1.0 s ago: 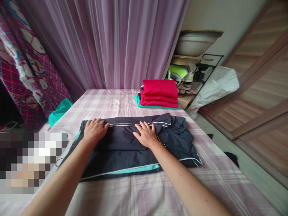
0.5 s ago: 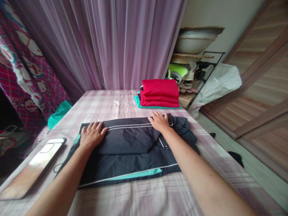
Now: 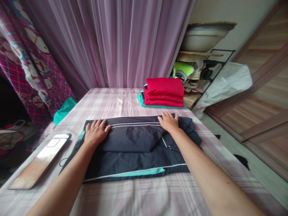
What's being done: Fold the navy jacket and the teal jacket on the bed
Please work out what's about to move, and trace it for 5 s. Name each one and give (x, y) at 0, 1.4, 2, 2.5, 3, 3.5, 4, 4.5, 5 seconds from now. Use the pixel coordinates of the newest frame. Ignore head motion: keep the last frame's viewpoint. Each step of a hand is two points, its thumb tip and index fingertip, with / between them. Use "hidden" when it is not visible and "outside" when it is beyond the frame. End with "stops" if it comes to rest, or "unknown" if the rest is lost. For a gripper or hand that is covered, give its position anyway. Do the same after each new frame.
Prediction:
navy jacket with white piping: (134, 148) (134, 148) (134, 148) (139, 144) stops
right hand: (158, 116)/(160, 112) (147, 129)/(146, 124) (146, 128)/(145, 124) (166, 114)/(166, 114) (173, 116)/(172, 117) (154, 121)/(155, 117) stops

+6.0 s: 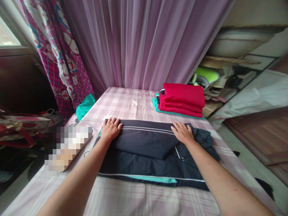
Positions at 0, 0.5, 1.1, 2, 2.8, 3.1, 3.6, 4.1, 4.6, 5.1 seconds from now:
left hand: (121, 124)/(120, 119) (121, 124)/(120, 119) (121, 123)/(120, 119) (122, 124)/(120, 119) (136, 136)/(134, 128) (126, 135)/(123, 127) stops
right hand: (173, 127)/(173, 123) (173, 126)/(177, 123) (170, 127)/(171, 121) (148, 148)/(148, 137) stops

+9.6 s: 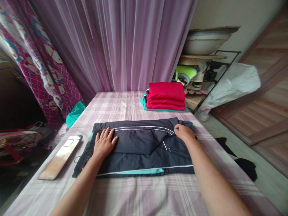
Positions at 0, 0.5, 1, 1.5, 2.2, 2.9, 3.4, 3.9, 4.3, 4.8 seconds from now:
navy jacket with white piping: (141, 148) (142, 148) (142, 148) (142, 148) (130, 142) (118, 138) (122, 138) (120, 139) (119, 137) (122, 144)
left hand: (116, 137)/(113, 129) (116, 137)/(113, 129) (116, 137)/(113, 129) (110, 131)/(111, 128) (94, 135)/(92, 132) (91, 147)/(87, 143) (100, 155)/(97, 150) (83, 161)/(96, 155) (83, 164)/(95, 158) (82, 175)/(89, 165)

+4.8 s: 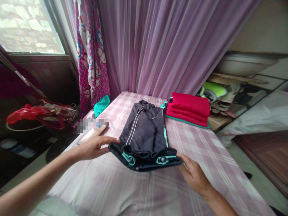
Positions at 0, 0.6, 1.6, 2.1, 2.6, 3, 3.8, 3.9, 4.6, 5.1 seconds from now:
navy jacket with white piping: (145, 137) (145, 125) (145, 124) (145, 124) (147, 124) (146, 131) stops
left hand: (113, 149)/(116, 145) (128, 119)/(126, 118) (127, 131)/(125, 125) (125, 132)/(126, 130) (126, 138)/(130, 131) (127, 148)/(129, 146) (144, 133)/(143, 125) (142, 133)/(141, 125) (145, 137)/(144, 129) (138, 148)/(139, 137)
right hand: (176, 160)/(170, 156) (164, 127)/(164, 128) (150, 130)/(151, 124) (150, 130)/(151, 124) (160, 148)/(158, 137) (167, 156)/(162, 146) (152, 135)/(152, 128) (153, 135)/(153, 128) (150, 141)/(150, 133) (161, 159)/(159, 143)

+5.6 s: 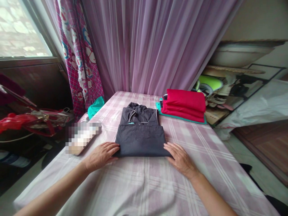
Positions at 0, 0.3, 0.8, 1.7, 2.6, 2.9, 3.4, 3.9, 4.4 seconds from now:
navy jacket with white piping: (141, 132) (142, 130) (140, 126) (140, 129) (140, 129) (140, 127) (148, 134) (147, 134) (146, 136)
left hand: (117, 156)/(121, 149) (113, 145)/(114, 142) (121, 108)/(119, 107) (138, 120)/(137, 115) (132, 120)/(131, 115) (126, 125)/(124, 120) (128, 131)/(129, 126) (144, 124)/(142, 118) (141, 125)/(140, 120)
right hand: (168, 154)/(162, 148) (172, 146)/(169, 141) (160, 111)/(163, 107) (141, 121)/(142, 116) (145, 121)/(144, 119) (160, 127)/(163, 124) (169, 140)/(169, 135) (153, 125)/(155, 119) (151, 129)/(154, 122)

